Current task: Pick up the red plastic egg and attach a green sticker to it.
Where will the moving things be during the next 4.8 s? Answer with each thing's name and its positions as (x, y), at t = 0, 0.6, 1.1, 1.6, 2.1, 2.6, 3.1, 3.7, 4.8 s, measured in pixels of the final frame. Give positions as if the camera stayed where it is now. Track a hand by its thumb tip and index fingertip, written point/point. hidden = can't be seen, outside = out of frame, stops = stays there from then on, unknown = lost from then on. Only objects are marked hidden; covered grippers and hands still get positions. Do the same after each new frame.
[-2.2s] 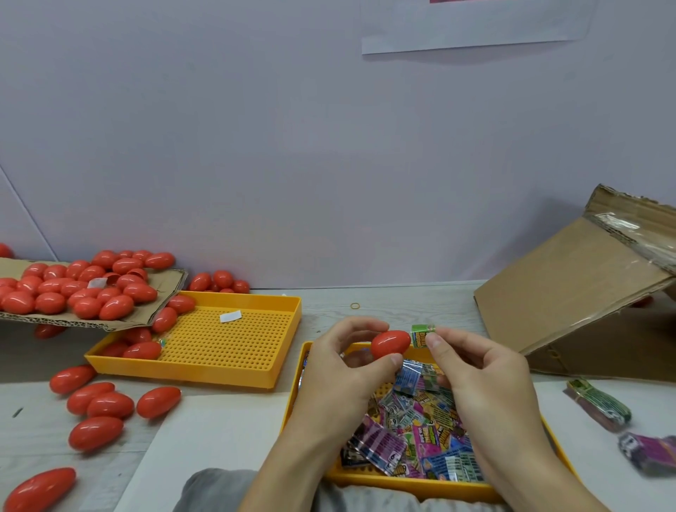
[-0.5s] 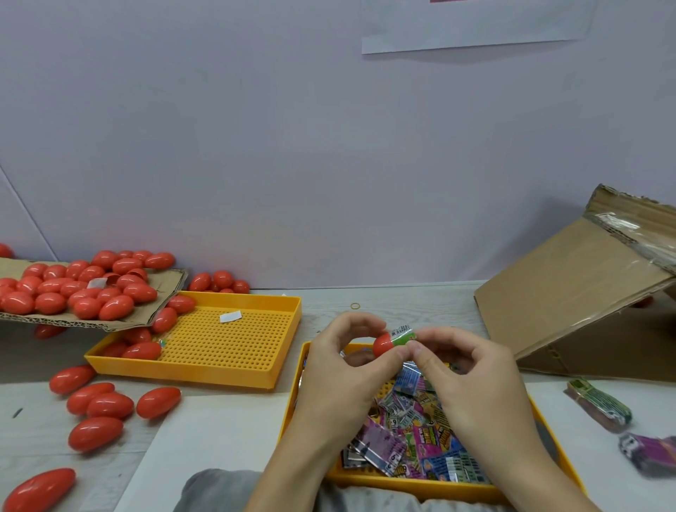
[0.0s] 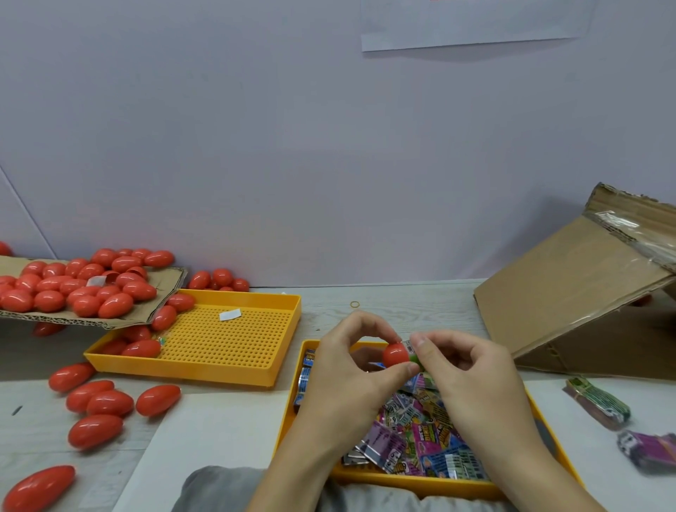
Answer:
red plastic egg: (398, 355) (397, 350) (397, 356) (387, 345) (397, 348) (390, 351) (389, 353) (402, 358) (392, 347)
green printed sticker sleeve: (413, 354) (414, 348) (411, 350) (400, 338) (409, 342) (400, 343) (395, 344) (408, 352) (399, 339)
left hand: (420, 369)/(400, 342) (418, 360)/(395, 331) (424, 365)/(398, 334) (407, 347)/(398, 331) (415, 352)/(406, 336) (419, 347)/(405, 334) (415, 347)/(424, 364) (402, 338)/(418, 337) (414, 346)/(415, 331)
right hand: (413, 331)/(407, 347) (418, 331)/(408, 339) (414, 333)/(402, 341) (407, 352)/(403, 329) (383, 365)/(405, 332) (379, 373)/(397, 339) (382, 376)/(395, 345) (381, 372)/(394, 349) (383, 368)/(402, 344)

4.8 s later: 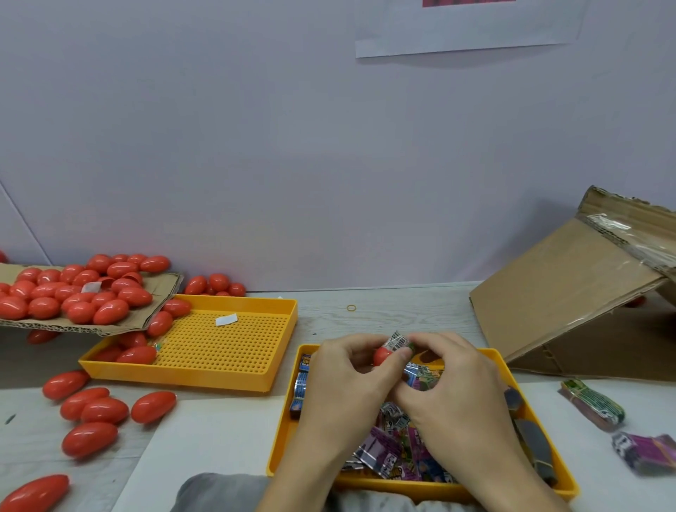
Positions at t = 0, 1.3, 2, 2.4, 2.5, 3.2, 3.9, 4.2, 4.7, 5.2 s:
red plastic egg: (388, 352) (398, 352) (383, 350) (392, 351) (392, 350) (393, 352) (393, 353) (390, 348) (393, 352) (399, 338)
left hand: (410, 351)/(410, 336) (400, 341)/(404, 328) (405, 337)/(406, 339) (407, 333)/(413, 365) (402, 337)/(415, 356) (390, 326)/(415, 344) (388, 333)/(417, 356) (385, 331)/(414, 352) (390, 334)/(418, 357) (391, 340)/(406, 343)
right hand: (379, 373)/(398, 348) (380, 368)/(388, 328) (374, 369)/(380, 331) (379, 373)/(386, 322) (377, 372)/(385, 323) (374, 371)/(379, 325) (378, 368)/(380, 321) (380, 361)/(380, 320) (381, 365)/(378, 326) (401, 354)/(395, 309)

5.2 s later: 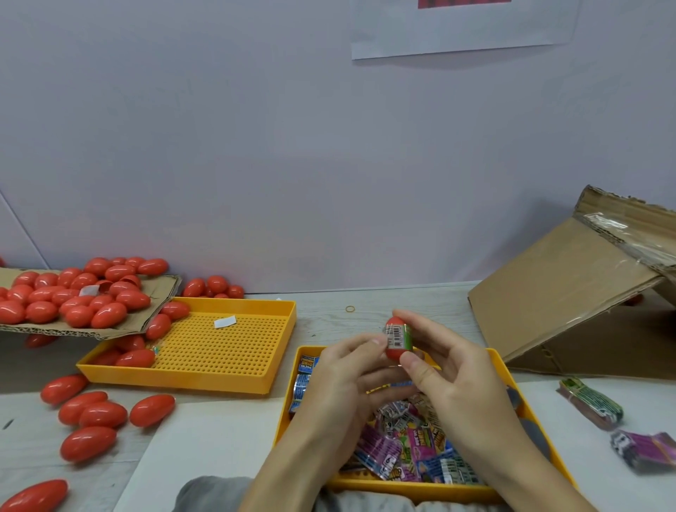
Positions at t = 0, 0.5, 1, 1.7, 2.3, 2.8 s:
red plastic egg: (397, 339) (394, 339) (388, 343) (386, 346) (375, 345) (427, 339)
green printed sticker sleeve: (397, 338) (394, 338) (387, 344) (386, 346) (374, 347) (425, 337)
left hand: (389, 340)/(404, 344) (378, 337)/(405, 347) (382, 336)/(401, 343) (378, 337)/(408, 350) (403, 351)/(376, 353) (341, 329)/(360, 339)
right hand: (399, 355)/(393, 310) (389, 357)/(392, 313) (381, 366)/(387, 316) (374, 369)/(393, 327) (366, 384)/(366, 339) (423, 332)/(415, 350)

